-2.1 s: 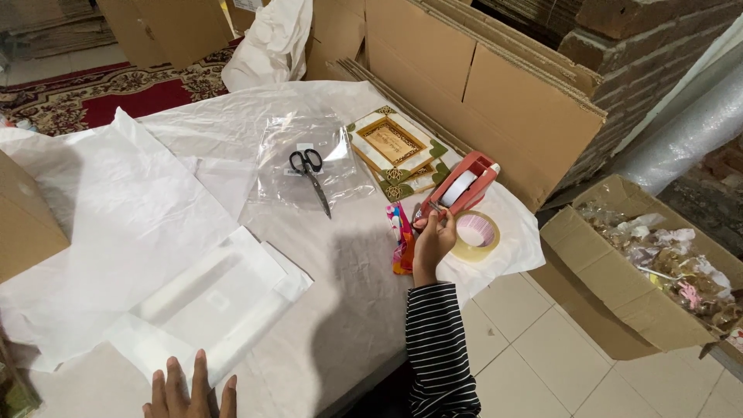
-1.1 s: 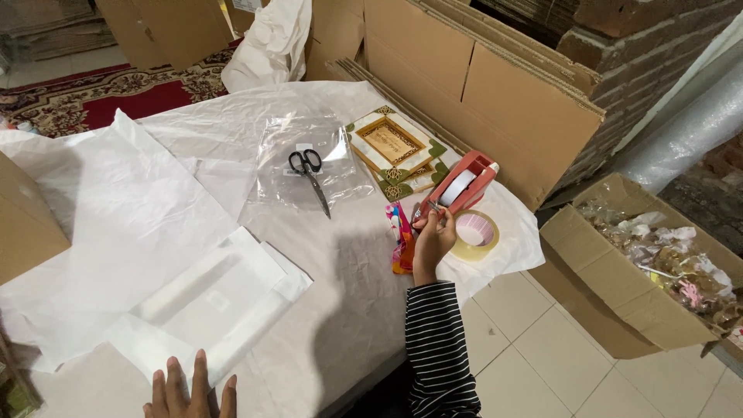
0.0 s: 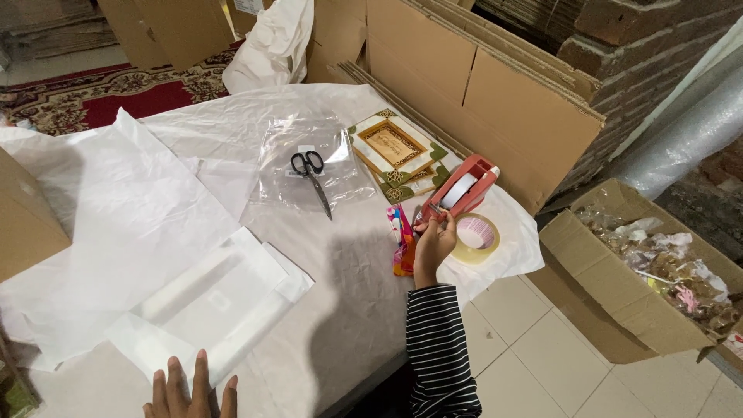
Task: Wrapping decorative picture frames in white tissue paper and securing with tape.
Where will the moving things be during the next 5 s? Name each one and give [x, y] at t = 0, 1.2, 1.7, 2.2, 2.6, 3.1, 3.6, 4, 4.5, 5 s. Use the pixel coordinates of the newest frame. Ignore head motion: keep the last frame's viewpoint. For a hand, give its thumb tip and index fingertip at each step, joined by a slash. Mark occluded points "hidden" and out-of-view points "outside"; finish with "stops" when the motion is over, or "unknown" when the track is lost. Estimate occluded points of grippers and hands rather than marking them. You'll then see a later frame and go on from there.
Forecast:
strip of clear tape: [440, 211] [356, 240] [238, 310] [208, 326] [215, 310] [211, 305] [215, 301] [224, 321] [227, 321] [222, 330]
right hand: [433, 219]/[444, 208] [355, 249]/[358, 246] [236, 316]/[238, 313] [210, 330]/[212, 335] [216, 314]/[218, 320] [215, 302]/[217, 307] [230, 297]/[210, 305] [231, 322]/[224, 325] [239, 327]/[214, 318] [233, 332]/[201, 328]

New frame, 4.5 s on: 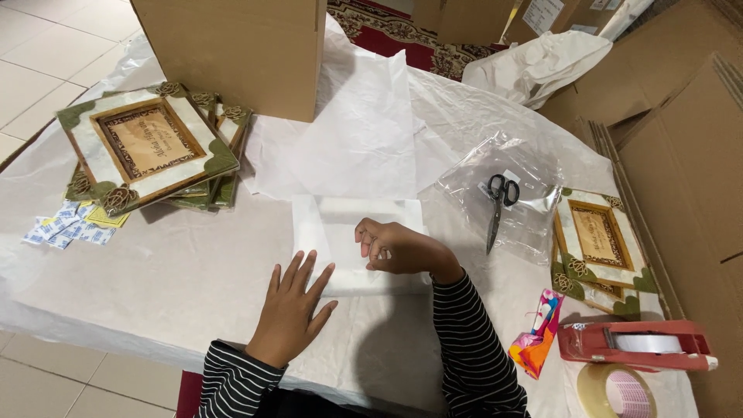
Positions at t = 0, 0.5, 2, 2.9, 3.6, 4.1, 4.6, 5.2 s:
strip of clear tape: [367, 259] [362, 264] [354, 264] [352, 267] [352, 268] hidden hidden hidden
right hand: [369, 271]/[362, 249] [366, 272]/[352, 249] [359, 264]/[354, 240] [353, 269]/[351, 242] [347, 273]/[354, 240] [362, 275]/[367, 243] [369, 272]/[382, 242] [371, 274]/[389, 235]

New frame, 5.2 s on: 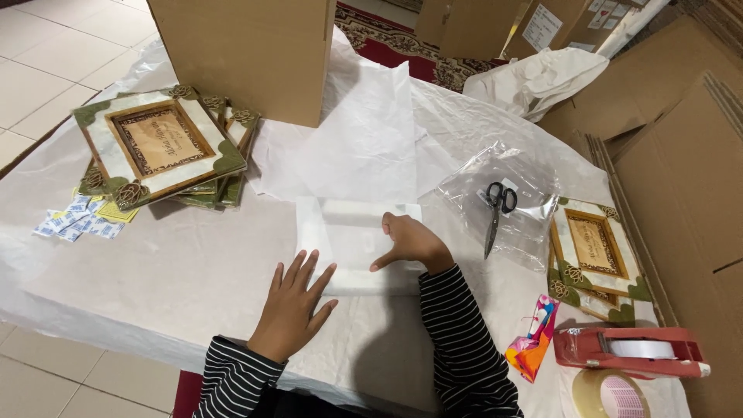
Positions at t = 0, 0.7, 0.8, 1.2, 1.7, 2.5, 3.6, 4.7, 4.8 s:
frame wrapped in white tissue: [360, 246] [360, 246] [360, 246] [360, 246] [360, 246] [360, 246] [362, 245] [419, 172] [435, 156]
right hand: [372, 274]/[390, 237] [354, 281]/[373, 245] [346, 281]/[367, 249] [377, 283]/[397, 244] [363, 277]/[380, 247] [398, 204]/[383, 217] [402, 215]/[434, 219] [465, 176]/[476, 177] [476, 169]/[470, 164]

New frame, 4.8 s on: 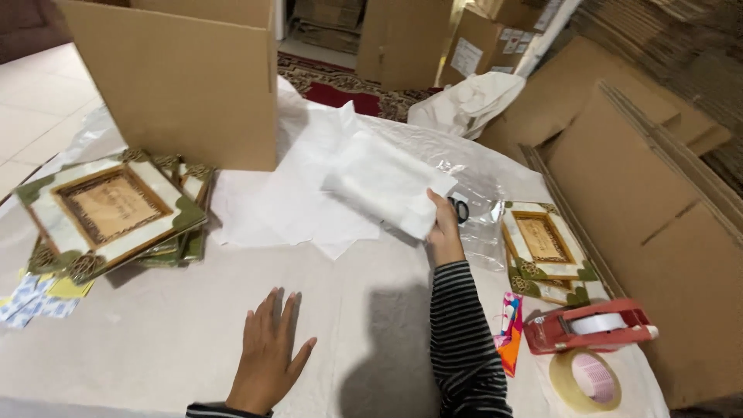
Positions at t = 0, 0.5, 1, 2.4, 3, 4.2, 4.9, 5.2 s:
frame wrapped in white tissue: [387, 183] [424, 165] stops
white tissue paper sheet: [309, 186] [309, 186] [309, 186] [314, 183] [332, 178] [358, 268] [350, 282] [347, 280]
left hand: [312, 339]/[296, 296] [292, 322]/[295, 303] [301, 325]/[295, 307] [315, 338]/[298, 308] [313, 340]/[297, 308] [291, 338]/[251, 298] [243, 360]/[251, 355] [93, 308]/[75, 302]
right hand: [425, 190]/[420, 186] [429, 172]/[434, 170] [429, 163]/[424, 159] [363, 191]/[370, 200] [408, 146]/[413, 143] [405, 330]/[427, 314] [412, 336]/[434, 325] [412, 334]/[434, 324]

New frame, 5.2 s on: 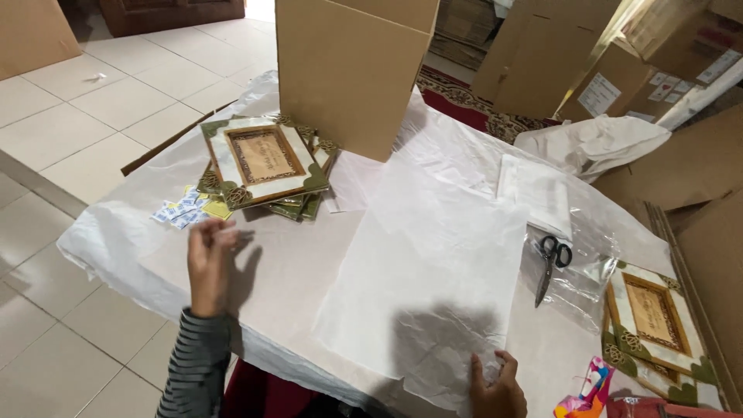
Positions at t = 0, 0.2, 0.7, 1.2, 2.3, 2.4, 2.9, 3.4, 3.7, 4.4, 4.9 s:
white tissue paper sheet: [427, 282] [427, 282] [427, 282] [427, 282] [427, 282] [427, 282] [427, 282] [427, 282] [427, 282] [423, 277] [411, 274]
green, white and gold picture frame: [264, 157] [264, 155] [266, 156] [329, 184] [432, 270] stops
left hand: [235, 230]/[223, 222] [231, 197]/[230, 210] [241, 194]/[241, 192] [281, 252]/[287, 229] [381, 289]/[371, 284] [388, 280]/[387, 254] [438, 307]/[442, 265] [436, 300]/[444, 264] [398, 285]/[402, 242] [353, 314]/[358, 280] [347, 320]/[355, 281]
right hand: [474, 356]/[498, 355] [472, 357]/[496, 357] [472, 357]/[492, 355] [471, 357]/[490, 355] [470, 360]/[485, 358] [469, 360]/[484, 357] [469, 359]/[483, 356] [470, 357]/[483, 356] [470, 359]/[485, 355] [467, 359]/[489, 344] [450, 364]/[453, 335]

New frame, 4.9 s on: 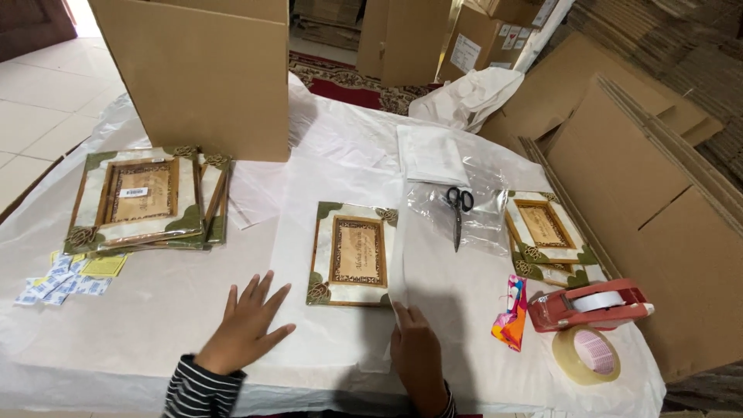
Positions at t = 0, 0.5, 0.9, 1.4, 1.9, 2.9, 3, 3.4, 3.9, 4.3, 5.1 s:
left hand: [292, 327]/[288, 286] [409, 226]/[404, 204] [428, 208]/[429, 210] [380, 196]/[383, 178] [387, 186]/[387, 172] [374, 210]/[359, 206] [374, 210]/[359, 207] [377, 207]/[366, 196] [413, 203]/[413, 199] [393, 187]/[402, 185] [394, 187]/[399, 180]
right hand: [400, 328]/[395, 302] [405, 341]/[423, 329] [402, 361]/[405, 338] [410, 362]/[400, 340] [403, 357]/[395, 352] [406, 354]/[400, 340] [410, 352]/[404, 338] [406, 351]/[407, 336] [410, 365]/[409, 353] [409, 359]/[406, 354] [408, 348]/[411, 352]

